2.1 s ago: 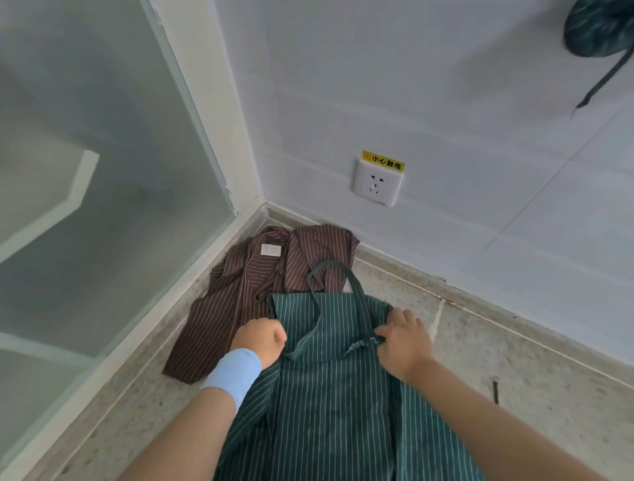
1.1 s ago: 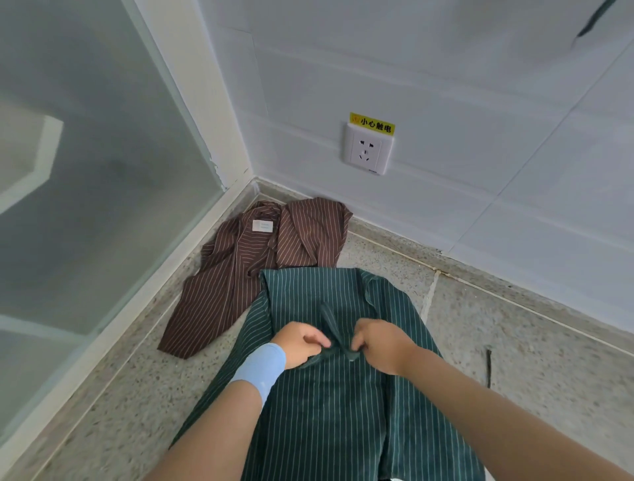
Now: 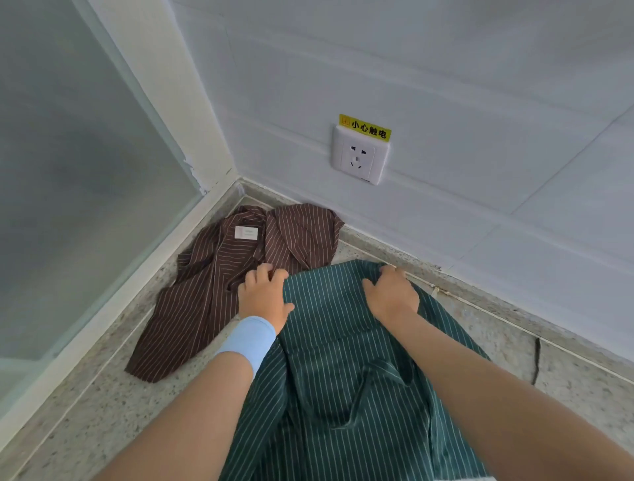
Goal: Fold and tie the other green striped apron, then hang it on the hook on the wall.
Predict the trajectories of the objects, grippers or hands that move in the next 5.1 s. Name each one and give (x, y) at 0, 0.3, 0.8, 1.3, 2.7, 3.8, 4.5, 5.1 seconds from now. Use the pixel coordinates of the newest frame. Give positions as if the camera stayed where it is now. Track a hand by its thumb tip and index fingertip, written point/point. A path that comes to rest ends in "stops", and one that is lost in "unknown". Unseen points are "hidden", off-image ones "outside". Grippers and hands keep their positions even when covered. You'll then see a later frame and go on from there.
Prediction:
green striped apron: (352, 392) (350, 379) (345, 393) (331, 392) (316, 398) (339, 450) (327, 404) (321, 408)
left hand: (287, 298)/(284, 275) (253, 267)/(252, 256) (251, 371)/(263, 345) (290, 394)/(287, 358) (266, 461)/(284, 441) (298, 477)/(293, 421) (292, 370)/(293, 349) (258, 322)/(253, 334)
right hand: (369, 278)/(384, 271) (377, 254)/(381, 242) (291, 360)/(286, 322) (315, 371)/(303, 347) (389, 452)/(399, 449) (388, 459)/(377, 414) (366, 333)/(346, 307) (361, 350)/(347, 354)

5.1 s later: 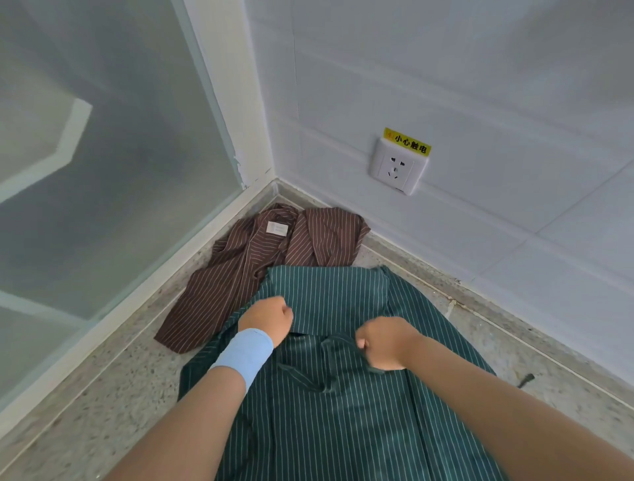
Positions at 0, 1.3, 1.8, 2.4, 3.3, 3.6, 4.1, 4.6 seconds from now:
green striped apron: (337, 397) (334, 366) (346, 385) (344, 410) (366, 454) (364, 421) (358, 407) (347, 382)
left hand: (284, 310)/(278, 321) (296, 317)/(299, 295) (270, 427)/(266, 382) outside outside (314, 462)/(323, 443) (296, 387)/(303, 373) (302, 321)/(301, 297)
right hand: (378, 347)/(364, 351) (329, 314)/(328, 286) (296, 399)/(286, 359) outside (322, 468)/(326, 456) outside/(382, 478) (356, 344)/(344, 327) (317, 318)/(317, 317)

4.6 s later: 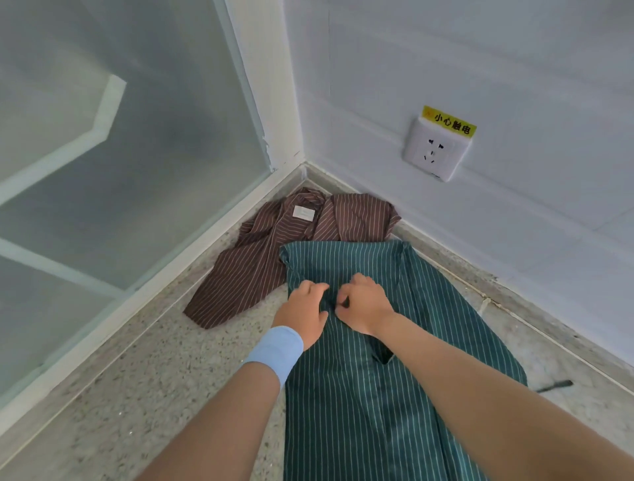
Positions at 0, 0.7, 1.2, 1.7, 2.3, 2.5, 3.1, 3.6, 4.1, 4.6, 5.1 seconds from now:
green striped apron: (367, 372) (386, 354) (383, 342) (369, 342) (374, 343) (373, 340) (380, 339) (387, 384) (385, 401) (391, 391) (385, 414)
left hand: (323, 307)/(324, 284) (310, 306)/(320, 278) (362, 246)/(364, 238) (290, 264)/(296, 256) (311, 256)/(315, 248) (307, 249)/(301, 245) (304, 299)/(310, 298) (314, 395)/(301, 395) (329, 461)/(331, 427) outside/(338, 434) (320, 352)/(328, 340)
right hand: (338, 306)/(339, 305) (401, 246)/(396, 241) (373, 226)/(350, 190) (339, 277)/(361, 293) (380, 285)/(374, 274) (357, 279)/(354, 267) (366, 304)/(359, 298) (372, 424)/(383, 429) outside/(411, 456) outside/(397, 429) (398, 368)/(390, 358)

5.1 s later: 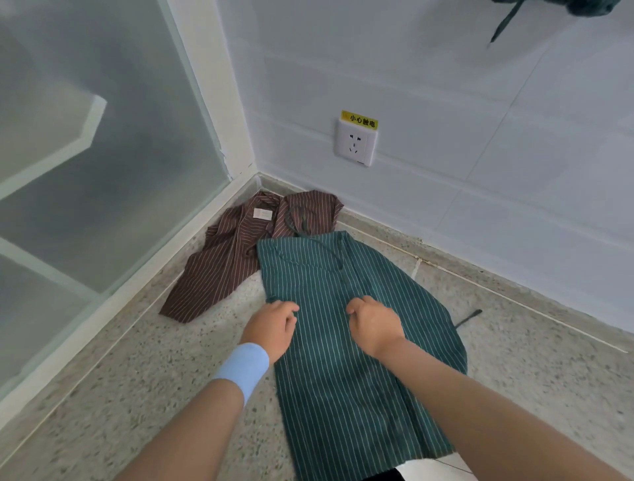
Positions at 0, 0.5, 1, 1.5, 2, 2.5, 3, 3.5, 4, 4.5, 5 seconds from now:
green striped apron: (352, 352) (340, 326) (344, 314) (350, 316) (348, 323) (348, 326) (323, 343) (321, 336) (325, 335) (317, 331) (318, 318)
left hand: (291, 312)/(297, 305) (266, 253)/(273, 243) (293, 277)/(282, 257) (308, 309)/(304, 300) (322, 314)/(324, 299) (391, 375)/(385, 352) (320, 380)/(315, 374) (324, 364)/(333, 333) (345, 271)/(371, 298) (243, 258)/(244, 262) (287, 279)/(287, 257)
right hand: (356, 313)/(349, 309) (335, 267)/(333, 262) (325, 272)/(323, 261) (324, 310)/(329, 298) (373, 309)/(370, 296) (430, 368)/(435, 375) (343, 386)/(351, 400) (391, 341)/(389, 329) (353, 274)/(354, 283) (331, 277)/(321, 276) (333, 270)/(327, 242)

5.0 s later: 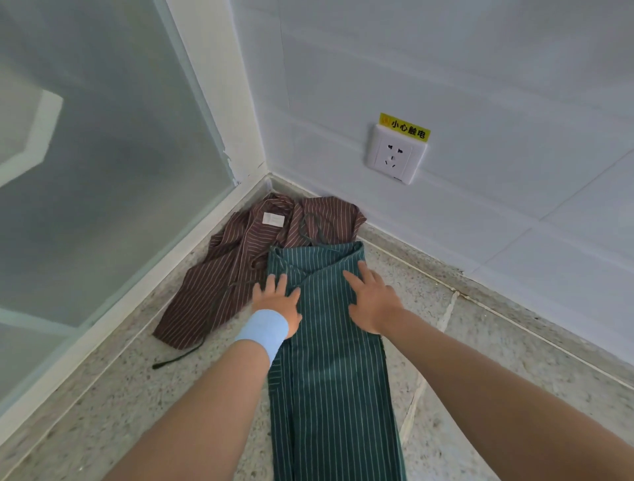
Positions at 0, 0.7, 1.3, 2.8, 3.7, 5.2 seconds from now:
green striped apron: (332, 362) (332, 400) (331, 421) (355, 381) (355, 373) (385, 357)
left hand: (297, 311)/(298, 282) (305, 419)/(302, 372) outside/(326, 475) (355, 413)/(355, 377) outside/(350, 423) (373, 346)/(370, 320)
right hand: (352, 305)/(347, 268) (356, 386)/(351, 347) outside (401, 378)/(396, 340) (398, 445)/(387, 426) (404, 327)/(407, 313)

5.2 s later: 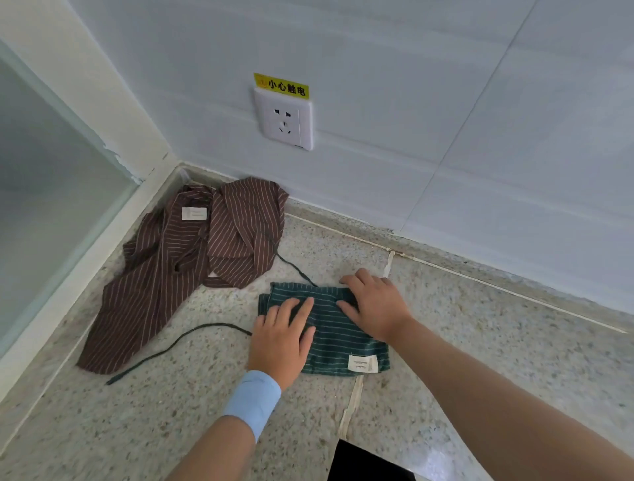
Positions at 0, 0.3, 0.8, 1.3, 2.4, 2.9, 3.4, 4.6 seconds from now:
green striped apron: (325, 332) (316, 337) (306, 348) (300, 366) (287, 375) (286, 367) (286, 367) (284, 340)
left hand: (310, 325)/(305, 299) (270, 326)/(255, 302) (303, 355)/(291, 320) (292, 381)/(278, 342) (263, 409)/(257, 399) (287, 413)/(294, 392) (279, 421)/(278, 378) (266, 360)/(278, 323)
right hand: (340, 298)/(344, 283) (335, 300)/(335, 288) (312, 356)/(312, 310) (311, 362)/(314, 313) (321, 379)/(339, 380) (330, 369)/(312, 356) (327, 377)/(326, 363) (307, 339)/(287, 310)

